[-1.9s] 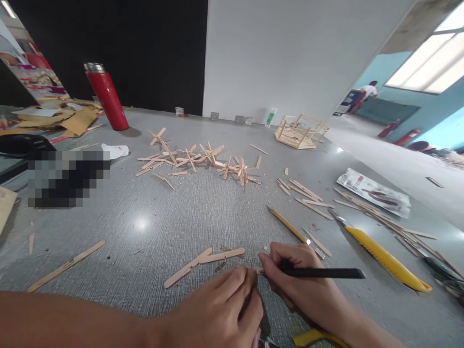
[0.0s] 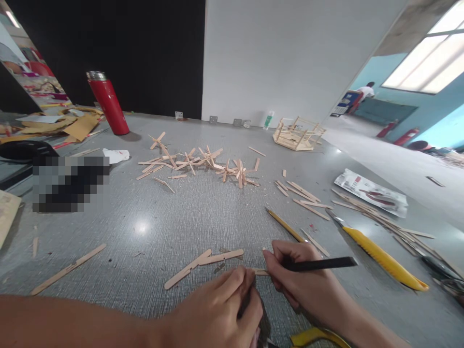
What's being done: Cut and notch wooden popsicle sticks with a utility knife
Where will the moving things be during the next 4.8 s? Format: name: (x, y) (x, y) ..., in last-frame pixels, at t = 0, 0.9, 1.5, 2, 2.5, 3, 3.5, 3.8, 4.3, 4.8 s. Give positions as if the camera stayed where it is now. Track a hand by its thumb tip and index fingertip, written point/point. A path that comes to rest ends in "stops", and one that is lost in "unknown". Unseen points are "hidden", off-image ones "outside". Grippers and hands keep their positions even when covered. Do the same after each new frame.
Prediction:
black pen: (310, 266) (310, 265) (306, 266) (305, 266) (305, 267) (305, 267) (307, 267) (309, 266) (310, 264) (330, 248)
right hand: (261, 253)/(281, 279) (260, 254)/(281, 278) (254, 256)/(276, 278) (254, 255)/(277, 279) (255, 254)/(279, 280) (255, 254)/(279, 281) (257, 256)/(282, 279) (258, 258)/(283, 281) (259, 257)/(285, 280) (277, 231)/(292, 262)

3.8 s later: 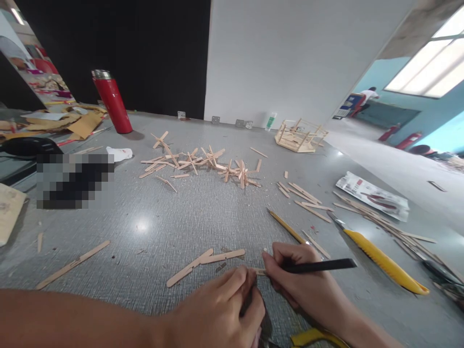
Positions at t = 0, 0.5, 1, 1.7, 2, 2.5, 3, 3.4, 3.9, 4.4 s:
black pen: (310, 267) (312, 265) (332, 250) (335, 256) (334, 257) (333, 269) (308, 281) (306, 279) stops
left hand: (262, 321)/(260, 287) (261, 320)/(260, 286) (257, 321)/(256, 288) (239, 265)/(245, 267) (236, 260)/(244, 267) (258, 306)/(260, 284) (247, 307)/(258, 288) (250, 318)/(253, 304) stops
right hand: (260, 258)/(284, 281) (261, 258)/(286, 280) (279, 231)/(293, 263) (279, 231)/(295, 257) (278, 232)/(293, 260) (273, 243)/(284, 259) (255, 258)/(272, 284) stops

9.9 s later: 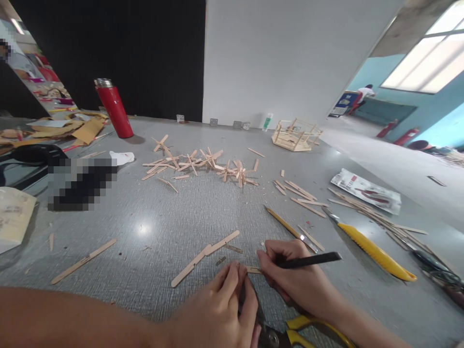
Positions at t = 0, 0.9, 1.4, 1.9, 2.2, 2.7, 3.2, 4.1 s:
black pen: (302, 262) (295, 262) (295, 262) (298, 260) (299, 260) (312, 244) (334, 245) (311, 221)
pen-marked popsicle stick: (251, 270) (250, 269) (250, 269) (250, 268) (250, 268) (255, 276) (253, 279) (241, 253)
left hand: (258, 315)/(254, 279) (259, 317)/(255, 278) (258, 317)/(254, 277) (258, 318)/(255, 279) (258, 318)/(255, 278) (254, 333)/(256, 309) (254, 319)/(260, 306) (217, 239)/(224, 245)
right hand: (255, 254)/(278, 277) (249, 251)/(269, 277) (250, 250)/(271, 274) (253, 253)/(276, 276) (254, 257)/(275, 277) (270, 231)/(287, 256) (294, 214)/(294, 219) (291, 220)/(289, 211)

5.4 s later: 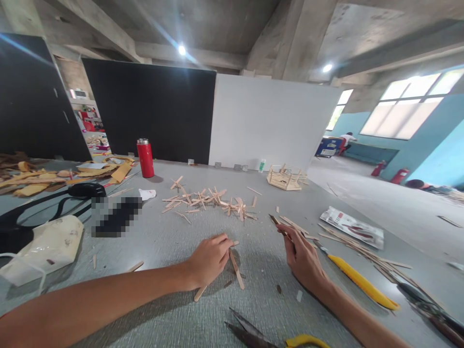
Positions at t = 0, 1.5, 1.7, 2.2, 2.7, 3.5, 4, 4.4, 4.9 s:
pen-marked popsicle stick: (236, 270) (256, 280) stops
slim yellow utility knife: (286, 237) (312, 267) (299, 272) (292, 274) (288, 275) (288, 280) (289, 288) (290, 286) (292, 282)
left hand: (226, 249)/(235, 251) (244, 299)/(264, 288) (244, 301)/(265, 288) (246, 306)/(264, 286) (249, 304)/(262, 281) (248, 306)/(261, 282) (245, 304)/(259, 281) (244, 301)/(260, 280) (244, 292)/(250, 268)
right hand: (277, 239)/(277, 228) (278, 250)/(274, 259) (265, 263)/(267, 276) (257, 262)/(268, 283) (254, 262)/(266, 283) (254, 263)/(270, 282) (256, 266)/(270, 285) (256, 265)/(269, 286) (258, 263)/(270, 284)

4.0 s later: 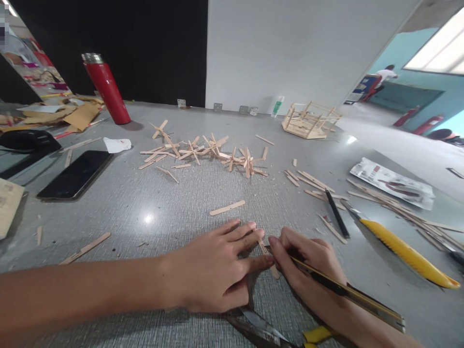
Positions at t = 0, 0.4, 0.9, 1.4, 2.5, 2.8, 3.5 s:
slim yellow utility knife: (334, 286) (336, 284) (344, 281) (334, 277) (330, 283) (330, 287) (347, 283)
left hand: (253, 287)/(274, 256) (251, 283)/(275, 256) (251, 271)/(261, 239) (251, 274)/(264, 238) (247, 255)/(265, 238) (245, 253)/(263, 237) (247, 258)/(264, 238)
right hand: (270, 239)/(290, 264) (271, 238)/(289, 265) (275, 236)/(292, 264) (269, 237)/(288, 266) (268, 238)/(282, 268) (268, 241)/(282, 270) (279, 234)/(286, 267)

